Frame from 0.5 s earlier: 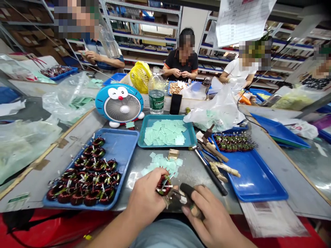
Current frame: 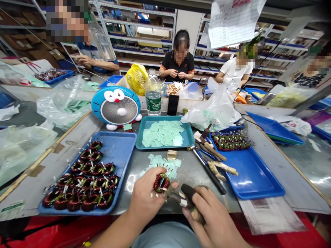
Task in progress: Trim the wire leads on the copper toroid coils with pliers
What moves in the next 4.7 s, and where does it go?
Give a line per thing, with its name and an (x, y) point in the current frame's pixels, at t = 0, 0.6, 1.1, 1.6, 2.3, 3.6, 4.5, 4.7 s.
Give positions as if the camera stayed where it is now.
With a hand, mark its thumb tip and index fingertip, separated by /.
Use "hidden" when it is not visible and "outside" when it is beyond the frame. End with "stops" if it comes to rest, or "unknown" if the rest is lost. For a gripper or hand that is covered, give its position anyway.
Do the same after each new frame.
copper wound toroid coil: (161, 183) (166, 179) (171, 189) (169, 188) (168, 191) (178, 186) (175, 192) (172, 195)
pliers with wrapped handles: (187, 200) (192, 199) (199, 193) (194, 194) (191, 191) (199, 187) (202, 192) (200, 194)
left hand: (171, 182)/(167, 173) (174, 178)/(169, 173) (183, 197)/(177, 189) (187, 205)/(176, 190) (183, 201)/(172, 195) (193, 196)/(180, 192) (190, 199)/(180, 195) (189, 203)/(179, 197)
right hand: (191, 210)/(187, 206) (194, 209)/(192, 206) (196, 209)/(200, 209) (195, 208)/(199, 207) (199, 196)/(193, 193) (205, 195)/(199, 192) (207, 198)/(206, 200) (197, 199)/(201, 205)

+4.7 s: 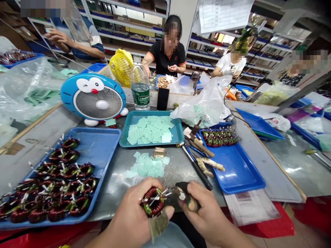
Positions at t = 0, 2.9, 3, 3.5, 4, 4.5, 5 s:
copper wound toroid coil: (153, 202) hidden hidden hidden (169, 185) (159, 184) (161, 191)
pliers with wrapped handles: (185, 196) outside outside (277, 218) (222, 227) (194, 204) (193, 199)
right hand: (182, 202)/(186, 208) outside/(307, 158) outside/(308, 159) unknown

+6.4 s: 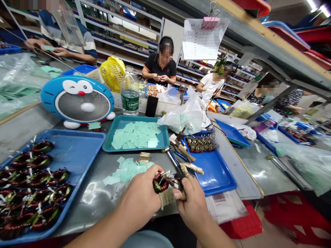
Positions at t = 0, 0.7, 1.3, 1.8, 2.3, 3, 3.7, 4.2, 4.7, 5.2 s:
copper wound toroid coil: (160, 182) (163, 181) (163, 192) (164, 190) (163, 196) (160, 189) (161, 174) (160, 174) (161, 173) (161, 172)
pliers with wrapped handles: (179, 185) (181, 184) (186, 189) (187, 198) (191, 208) (186, 190) (181, 192) (183, 183) (181, 184) (182, 179)
left hand: (171, 191)/(163, 184) (173, 192)/(165, 185) (176, 199)/(167, 193) (182, 202)/(170, 193) (178, 207)/(171, 194) (175, 201)/(167, 190) (161, 176)/(165, 162) (166, 177)/(167, 166) (157, 177)/(163, 166) (162, 173)/(161, 166)
right hand: (180, 190)/(176, 182) (181, 192)/(178, 188) (191, 197)/(187, 194) (182, 203)/(182, 207) (182, 211)/(181, 205) (190, 197)/(185, 192) (176, 200)/(176, 195) (177, 197)/(175, 193) (176, 195)/(174, 188) (181, 184)/(179, 177)

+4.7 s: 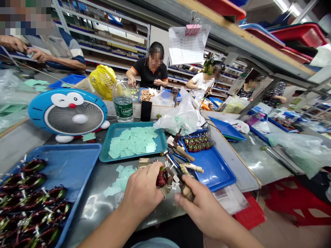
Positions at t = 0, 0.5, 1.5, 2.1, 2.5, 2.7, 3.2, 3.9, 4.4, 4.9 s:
copper wound toroid coil: (162, 178) (162, 176) (163, 178) (161, 181) (162, 181) (159, 184) (162, 187) (163, 203) (166, 220) (163, 205)
pliers with wrapped handles: (183, 185) (183, 180) (183, 177) (185, 177) (185, 179) (181, 180) (194, 179) (194, 200) (198, 218) (189, 208)
left hand: (158, 182)/(163, 170) (162, 178)/(161, 170) (168, 180)/(165, 173) (171, 187)/(166, 178) (170, 193)/(169, 183) (173, 192)/(170, 182) (176, 205)/(166, 191) (177, 218)/(169, 206) (185, 242)/(175, 223) (174, 217)/(168, 207)
right hand: (178, 197)/(176, 191) (182, 186)/(180, 179) (185, 183)/(182, 179) (190, 184)/(185, 179) (192, 188)/(185, 182) (192, 185)/(186, 180) (198, 187)/(191, 182) (202, 201)/(200, 206) (198, 222)/(189, 215) (196, 214)/(192, 211)

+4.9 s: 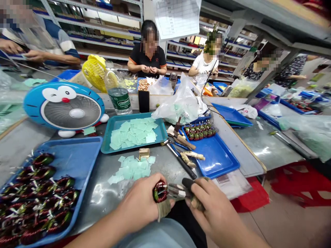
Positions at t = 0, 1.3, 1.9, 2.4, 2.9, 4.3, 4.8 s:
copper wound toroid coil: (160, 192) (159, 182) (156, 193) (166, 171) (166, 165) (165, 165) (164, 166)
pliers with wrapped handles: (187, 194) (179, 175) (186, 187) (187, 181) (189, 174) (187, 166) (188, 165)
left hand: (172, 203)/(165, 194) (168, 198)/(164, 185) (172, 211)/(164, 196) (165, 174)/(169, 165) (173, 172)/(172, 155) (165, 165)/(162, 165) (170, 169)/(163, 168)
right hand: (195, 200)/(190, 197) (188, 178)/(183, 179) (195, 191)/(189, 190) (184, 192)/(185, 184) (189, 186)/(188, 184) (188, 173)/(187, 172) (194, 172)/(189, 168)

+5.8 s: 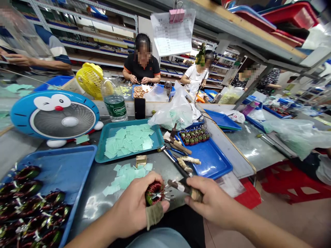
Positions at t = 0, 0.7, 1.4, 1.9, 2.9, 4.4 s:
copper wound toroid coil: (155, 194) (154, 207) (157, 208) (156, 214) (151, 206) (160, 197)
pliers with wrapped handles: (187, 189) (184, 197) (190, 202) (187, 203) (181, 198) (191, 196)
left hand: (167, 202)/(161, 195) (169, 231)/(165, 206) (172, 227)/(171, 185) (176, 240)/(168, 211) (167, 229)/(161, 207) (168, 207)/(164, 198)
right hand: (188, 198)/(189, 199) (187, 200)/(186, 200) (197, 199)/(188, 198) (194, 202)/(184, 199) (187, 198)/(184, 201) (194, 202)/(189, 199)

